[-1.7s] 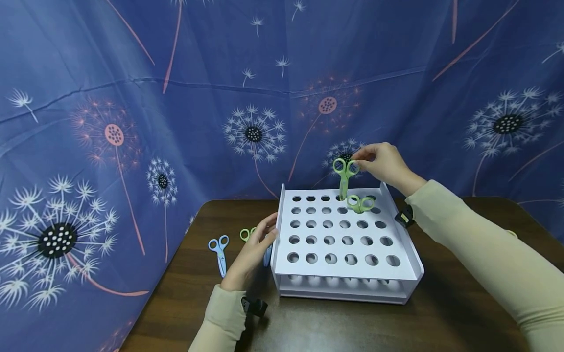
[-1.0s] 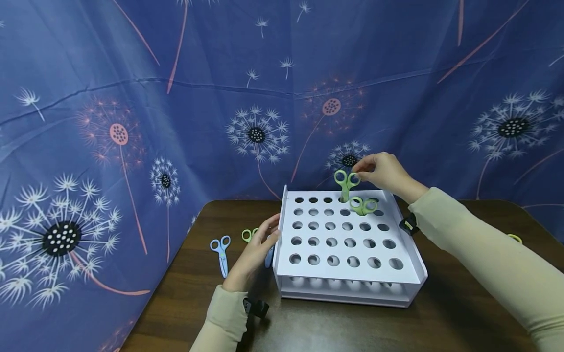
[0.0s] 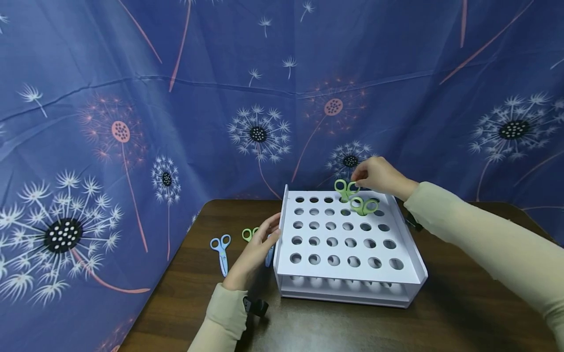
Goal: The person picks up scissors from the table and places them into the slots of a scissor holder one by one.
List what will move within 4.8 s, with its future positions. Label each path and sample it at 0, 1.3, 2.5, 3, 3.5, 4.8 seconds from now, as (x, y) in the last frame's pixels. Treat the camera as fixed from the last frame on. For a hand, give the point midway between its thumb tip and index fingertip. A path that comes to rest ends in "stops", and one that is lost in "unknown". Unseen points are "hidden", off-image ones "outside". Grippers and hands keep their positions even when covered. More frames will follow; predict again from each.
right hand: (360, 184) (356, 185) (356, 185) (358, 189) (359, 187) (424, 190)

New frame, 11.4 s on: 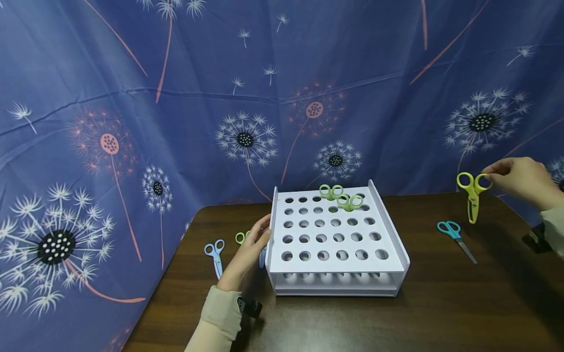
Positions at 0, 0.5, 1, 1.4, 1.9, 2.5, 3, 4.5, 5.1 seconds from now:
yellow scissors: (473, 194) (454, 182) (428, 172) (415, 169) (400, 169) (392, 160) (382, 156) (365, 180) (363, 185)
right hand: (500, 176) (478, 163) (449, 153) (434, 151) (418, 150) (411, 142) (401, 138) (383, 166) (381, 175)

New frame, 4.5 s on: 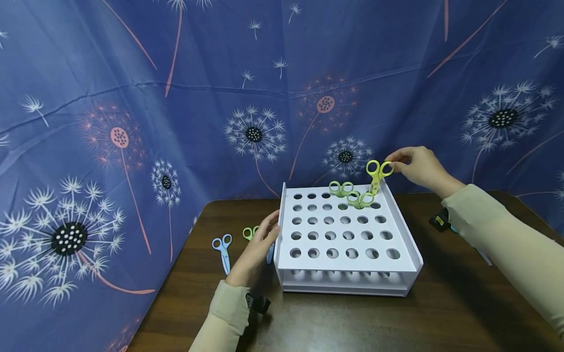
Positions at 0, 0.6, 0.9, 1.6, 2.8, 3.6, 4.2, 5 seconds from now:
yellow scissors: (377, 177) (374, 183) (373, 185) (372, 187) stops
right hand: (396, 163) (393, 172) (392, 174) (388, 177) (389, 178) (388, 178) (394, 178) (411, 184)

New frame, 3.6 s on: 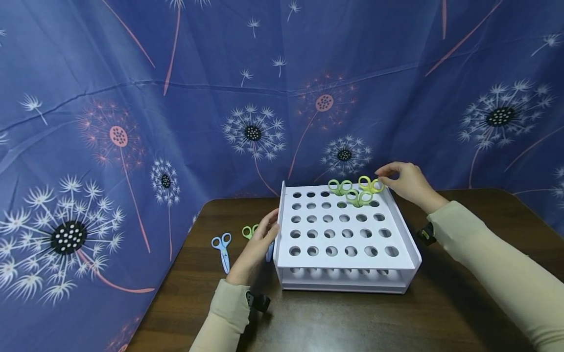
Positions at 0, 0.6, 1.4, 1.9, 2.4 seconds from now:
right hand: (387, 176) (393, 176) (409, 183) (425, 190) (434, 192)

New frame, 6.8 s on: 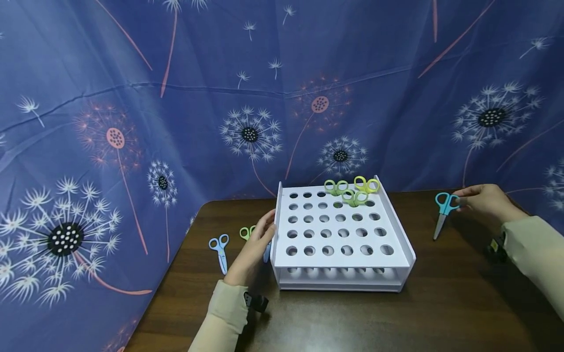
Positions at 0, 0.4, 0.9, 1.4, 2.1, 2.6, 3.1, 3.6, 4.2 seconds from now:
teal-handled scissors: (443, 212) (442, 210) (441, 204) (439, 196) (435, 187) (428, 181) (420, 177) (407, 174) (395, 175)
right hand: (466, 202) (461, 197) (459, 189) (457, 179) (451, 168) (446, 162) (438, 157) (428, 154) (416, 155)

